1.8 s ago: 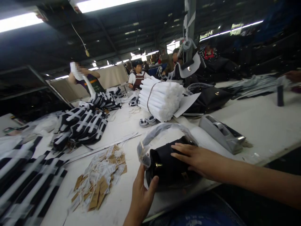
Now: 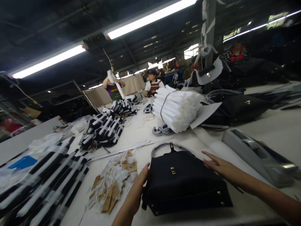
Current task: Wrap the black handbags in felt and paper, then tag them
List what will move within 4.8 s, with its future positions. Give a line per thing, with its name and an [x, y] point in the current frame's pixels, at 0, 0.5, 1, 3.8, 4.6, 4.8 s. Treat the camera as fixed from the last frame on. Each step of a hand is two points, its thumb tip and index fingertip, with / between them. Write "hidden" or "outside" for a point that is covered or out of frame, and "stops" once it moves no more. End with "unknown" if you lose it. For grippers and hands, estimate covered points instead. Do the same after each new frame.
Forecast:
black handbag: [183, 181] [180, 185] [183, 185] hidden [176, 177] [176, 174]
thin white paper sheet: hidden hidden hidden [174, 157] [179, 161] [178, 170]
left hand: [145, 165]/[149, 162] [177, 216]/[180, 179] [177, 221]/[187, 201] unknown
right hand: [206, 157]/[200, 151] [209, 204]/[185, 177] [211, 209]/[191, 192] [188, 142]/[186, 145] [197, 184]/[185, 165] [193, 175]/[187, 170]

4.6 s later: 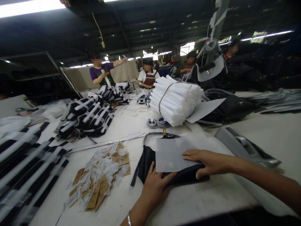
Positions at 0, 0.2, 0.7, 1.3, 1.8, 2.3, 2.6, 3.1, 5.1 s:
black handbag: [172, 169] [172, 166] [173, 164] stops
thin white paper sheet: [178, 154] [177, 163] [169, 161] [171, 162] [174, 158] [172, 159] [172, 159] [178, 176] hidden
left hand: [173, 185]/[176, 172] [171, 185]/[177, 173] [170, 185]/[179, 173] [162, 186]/[175, 174] [173, 173]/[175, 161] [170, 172]/[171, 162] [169, 172]/[171, 162] [176, 192]/[177, 178] unknown
right hand: [196, 177]/[183, 158] [194, 168]/[186, 163] [182, 174]/[167, 168] [182, 178]/[170, 167] [183, 181]/[171, 165] [181, 173]/[172, 165] [182, 175]/[173, 168] [188, 196]/[178, 178] unknown

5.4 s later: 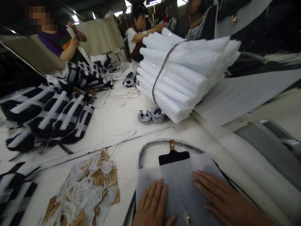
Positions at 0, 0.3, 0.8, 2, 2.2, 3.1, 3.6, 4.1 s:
black handbag: [181, 191] [181, 191] [185, 202] [190, 212] [194, 218] outside stops
thin white paper sheet: [181, 193] [181, 190] [185, 202] [199, 225] outside outside stops
left hand: [170, 209]/[166, 185] [169, 195]/[163, 177] [168, 191]/[165, 189] outside/[187, 204] outside/[188, 207] outside/[180, 210] outside outside
right hand: [205, 199]/[193, 184] [202, 187]/[191, 174] [202, 182]/[197, 182] [199, 194]/[188, 184] [186, 160]/[178, 152] outside outside outside/[189, 218]

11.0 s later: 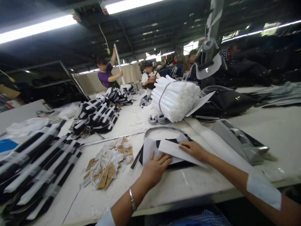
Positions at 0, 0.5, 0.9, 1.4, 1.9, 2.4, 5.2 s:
folded white felt strip: [179, 153] [175, 152] [167, 137] [167, 151] [162, 152] [162, 154] hidden
right hand: [180, 146]/[180, 150] [183, 161]/[178, 150] [180, 147]/[171, 140] [177, 158]/[169, 147] [173, 152]/[161, 140] [172, 151]/[162, 142] [196, 85]/[195, 91]

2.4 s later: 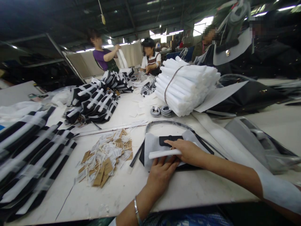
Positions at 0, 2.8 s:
right hand: [178, 152]/[166, 141] [221, 71]/[217, 80]

